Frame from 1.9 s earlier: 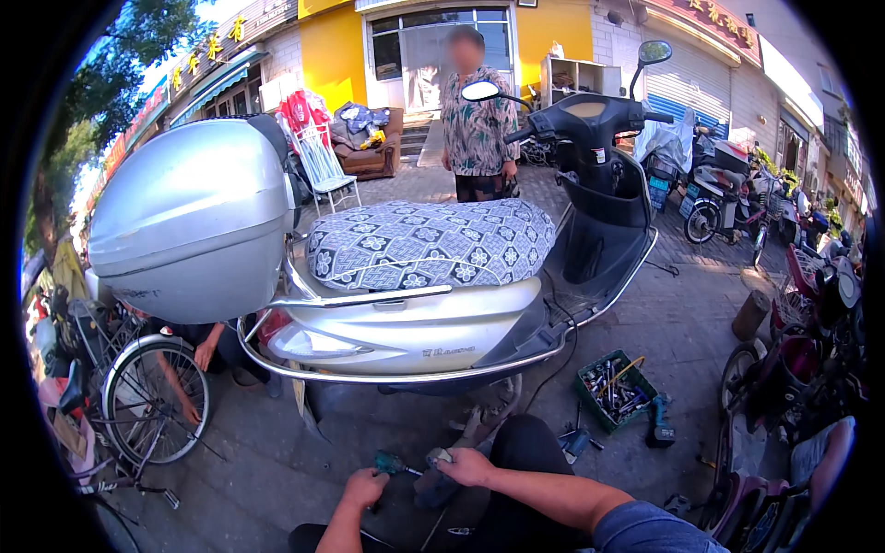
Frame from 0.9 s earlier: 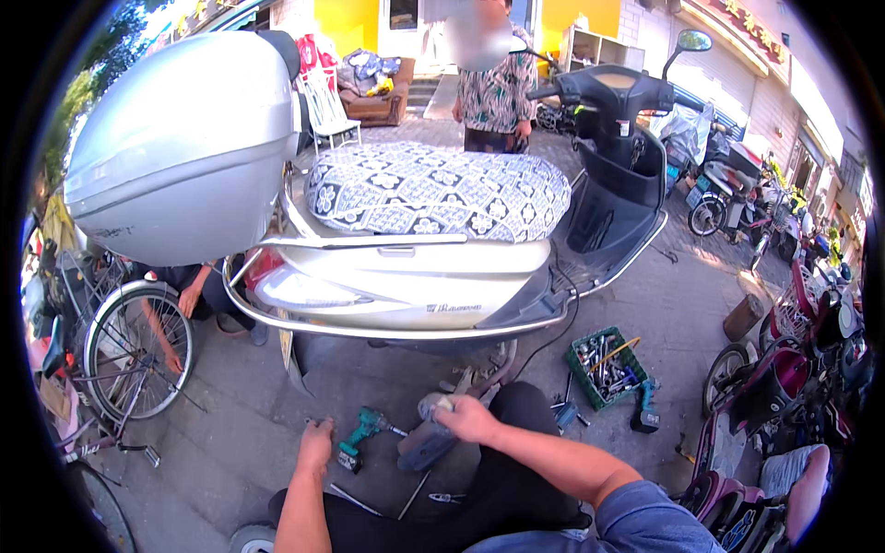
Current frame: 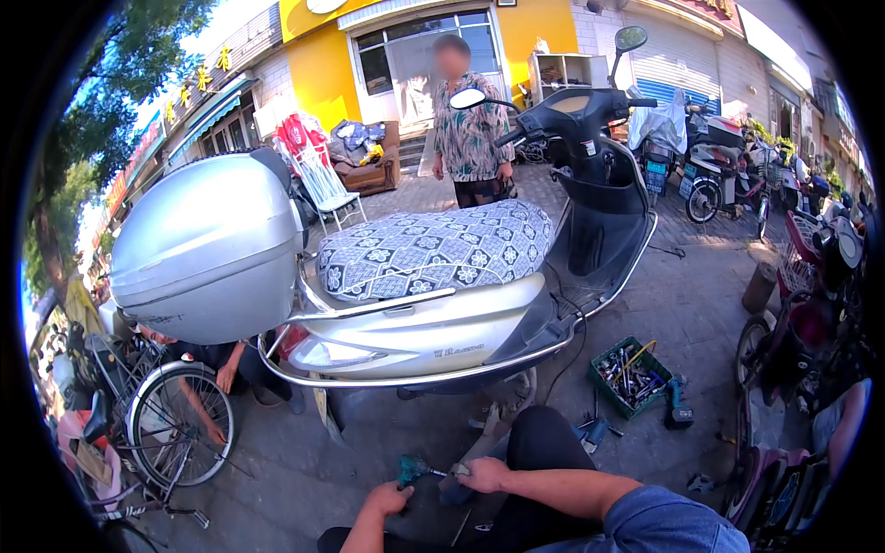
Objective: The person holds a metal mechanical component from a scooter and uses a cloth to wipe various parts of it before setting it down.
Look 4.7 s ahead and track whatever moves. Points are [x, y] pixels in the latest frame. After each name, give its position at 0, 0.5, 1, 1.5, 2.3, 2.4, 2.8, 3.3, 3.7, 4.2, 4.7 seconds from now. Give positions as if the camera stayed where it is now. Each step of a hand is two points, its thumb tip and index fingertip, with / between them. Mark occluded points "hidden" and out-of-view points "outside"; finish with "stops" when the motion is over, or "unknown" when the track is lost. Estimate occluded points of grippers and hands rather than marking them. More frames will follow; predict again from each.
ring-shaped metal brake shoe assembly: [460, 471] [460, 469] [459, 467] [459, 465] [463, 486] [463, 482] [455, 464] [461, 457] [473, 483] [469, 492] [468, 496]
left hand: [414, 488]/[401, 493] [402, 479]/[391, 485] [402, 481]/[392, 485] [401, 478]/[388, 477] [420, 496]/[410, 497] [419, 495]/[410, 498] [400, 476]/[395, 482] [413, 490]/[406, 493] [424, 490]/[413, 491] [433, 499]/[422, 500] [430, 505]/[419, 504]
right hand: [458, 479]/[468, 475] [457, 476]/[467, 473] [456, 473]/[467, 472] [455, 469]/[465, 470] [460, 492]/[469, 486] [461, 489]/[471, 483] [456, 463]/[465, 463] [462, 463]/[472, 460] [469, 486]/[477, 478] [471, 494]/[479, 490] [472, 501]/[480, 496]

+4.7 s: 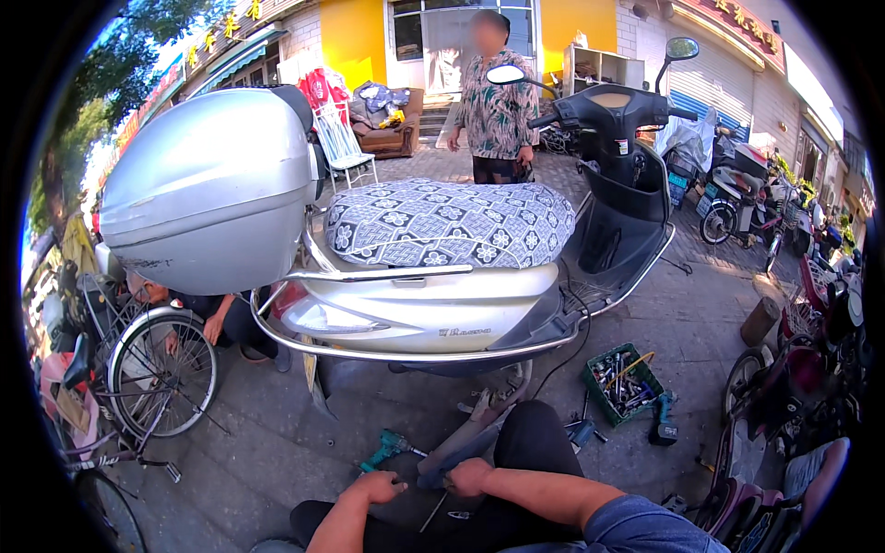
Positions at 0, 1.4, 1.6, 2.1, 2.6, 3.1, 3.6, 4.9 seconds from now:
ring-shaped metal brake shoe assembly: [448, 481] [442, 478] [443, 479] [448, 480] [446, 480] [433, 470] [424, 456] [419, 461]
left hand: [408, 486]/[396, 483] [407, 489]/[396, 483] [406, 490]/[395, 488] [405, 491]/[393, 488] [403, 491]/[391, 488] [404, 484]/[392, 481] [400, 453]/[409, 454] [411, 458]/[417, 464]
right hand: [452, 487]/[460, 483] [445, 483]/[453, 477] [448, 485]/[455, 481] [450, 485]/[457, 481] [449, 486]/[457, 483] [435, 477]/[443, 473] [430, 439]/[420, 449] [423, 456]/[415, 460]

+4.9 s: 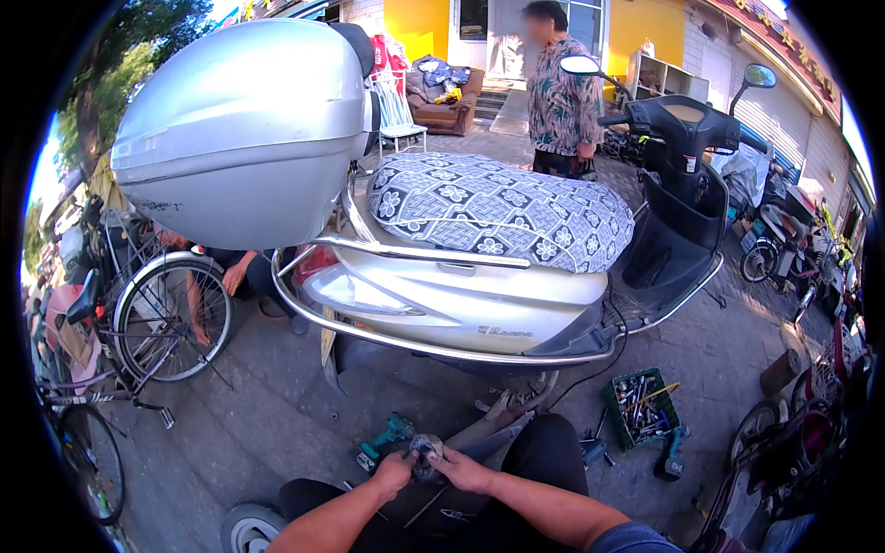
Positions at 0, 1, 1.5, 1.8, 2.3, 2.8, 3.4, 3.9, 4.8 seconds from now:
ring-shaped metal brake shoe assembly: [425, 456] [427, 455] [425, 445] [427, 449] [418, 450] [434, 439] [440, 446] [442, 466] [432, 455]
left hand: [417, 451]/[422, 457] [423, 455]/[429, 460] [422, 449]/[429, 449] [414, 446]/[425, 448] [415, 445]/[422, 452] [414, 435]/[424, 436] [408, 445]/[415, 452] [393, 451]/[388, 466] [431, 462]/[436, 467]
right hand: [431, 453]/[421, 454] [433, 454]/[422, 456] [434, 444]/[423, 446] [434, 447]/[422, 447] [425, 457]/[413, 452] [450, 435]/[434, 436] [447, 445]/[438, 448] [439, 461]/[434, 465] [441, 450]/[429, 452]

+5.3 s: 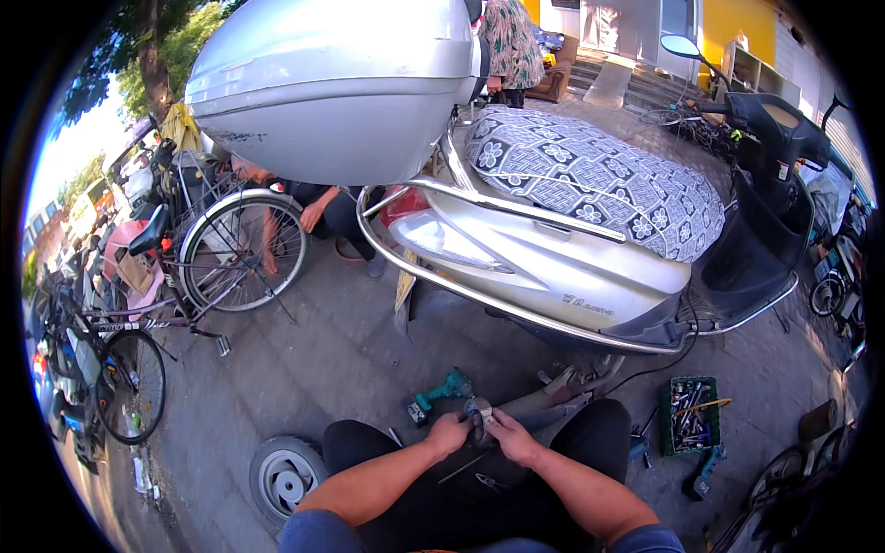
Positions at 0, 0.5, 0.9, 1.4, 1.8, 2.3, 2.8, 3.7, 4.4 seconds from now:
ring-shaped metal brake shoe assembly: [477, 419] [485, 414] [502, 414] [501, 440] [497, 445] [500, 445] [481, 439] [596, 388] [621, 376]
left hand: [474, 416]/[471, 425] [481, 408]/[484, 419] [465, 404]/[467, 411] [350, 387]/[367, 409] [453, 434]/[445, 442] [424, 421]/[431, 438] [403, 397]/[421, 442] [426, 455]/[419, 472] [245, 479]/[248, 473]
right hand: [486, 418]/[475, 416] [494, 415]/[484, 410] [503, 418]/[501, 417] [505, 445]/[512, 438] [500, 449]/[506, 446] [505, 449]/[510, 445] [483, 448]/[485, 446] [597, 414]/[609, 411] [620, 395]/[633, 395]

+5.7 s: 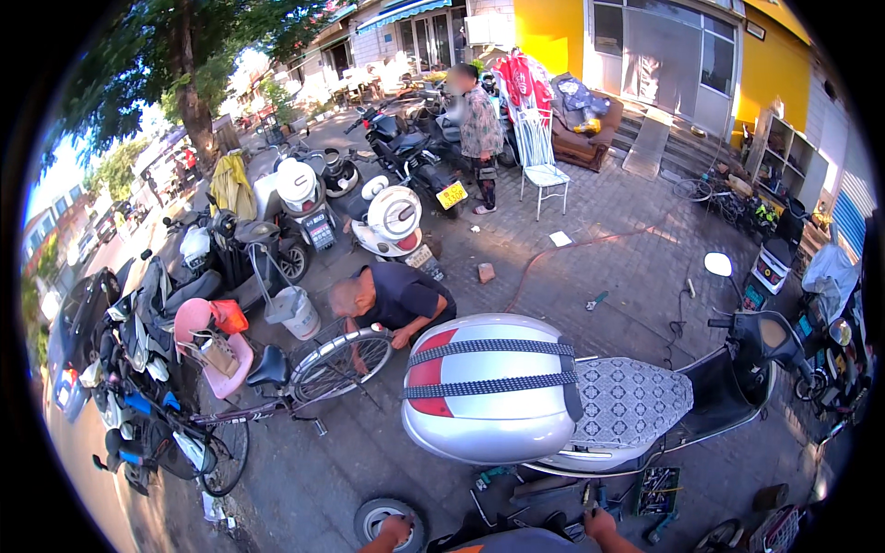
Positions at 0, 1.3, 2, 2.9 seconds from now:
left hand: [415, 517]/[408, 527] [408, 540]/[408, 533] [411, 533]/[410, 533] [417, 545]/[415, 537]

